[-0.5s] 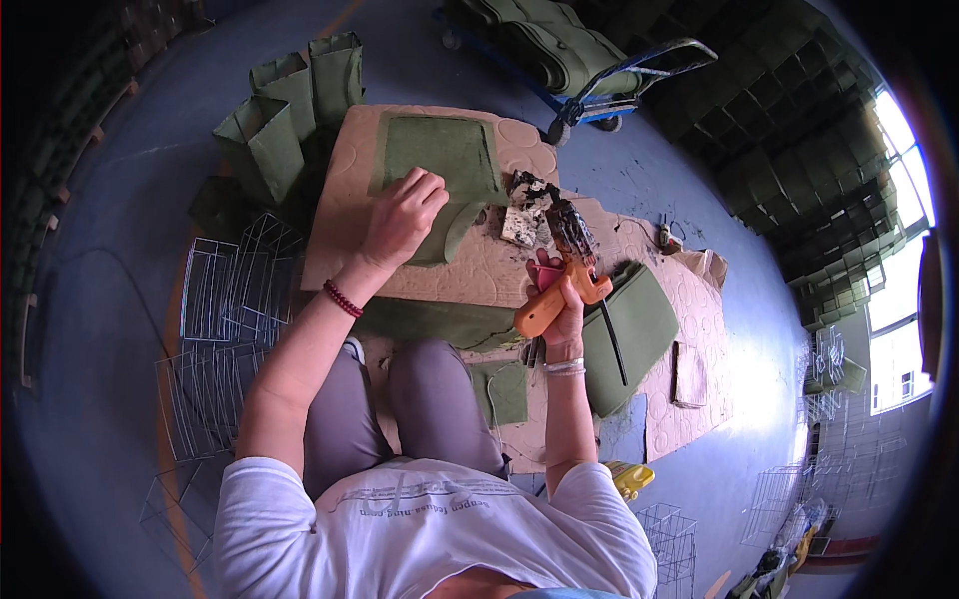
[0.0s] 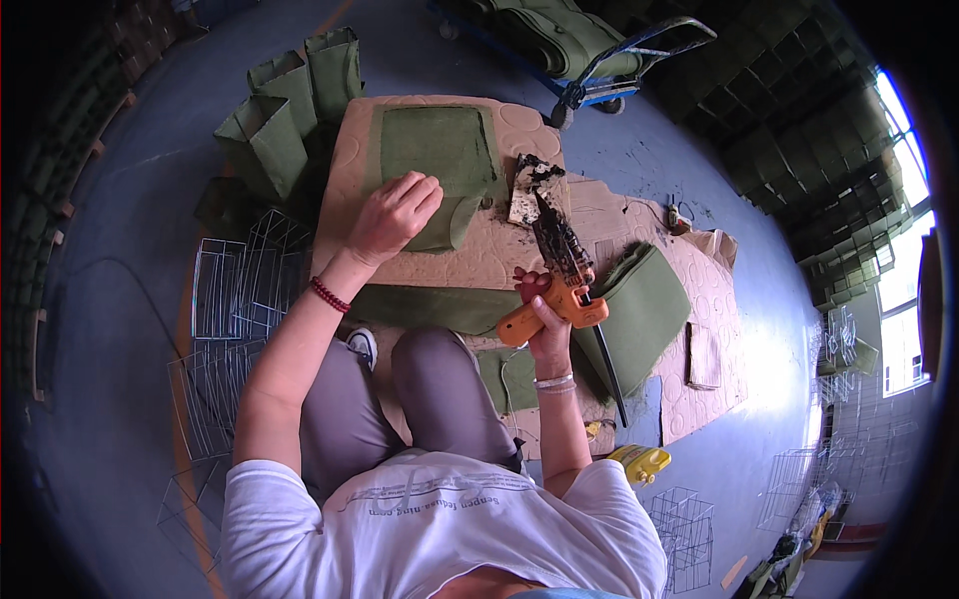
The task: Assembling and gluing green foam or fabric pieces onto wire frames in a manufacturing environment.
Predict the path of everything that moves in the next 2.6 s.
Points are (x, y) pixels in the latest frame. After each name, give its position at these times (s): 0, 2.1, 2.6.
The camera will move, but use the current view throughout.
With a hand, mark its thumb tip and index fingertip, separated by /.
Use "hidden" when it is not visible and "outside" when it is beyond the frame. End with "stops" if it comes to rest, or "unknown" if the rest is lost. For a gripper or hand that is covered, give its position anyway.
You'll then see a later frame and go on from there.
orange hot glue gun: (563, 277) (450, 250) (462, 253)
right hand: (531, 300)/(540, 280) (424, 287)/(434, 278) (443, 290)/(436, 277)

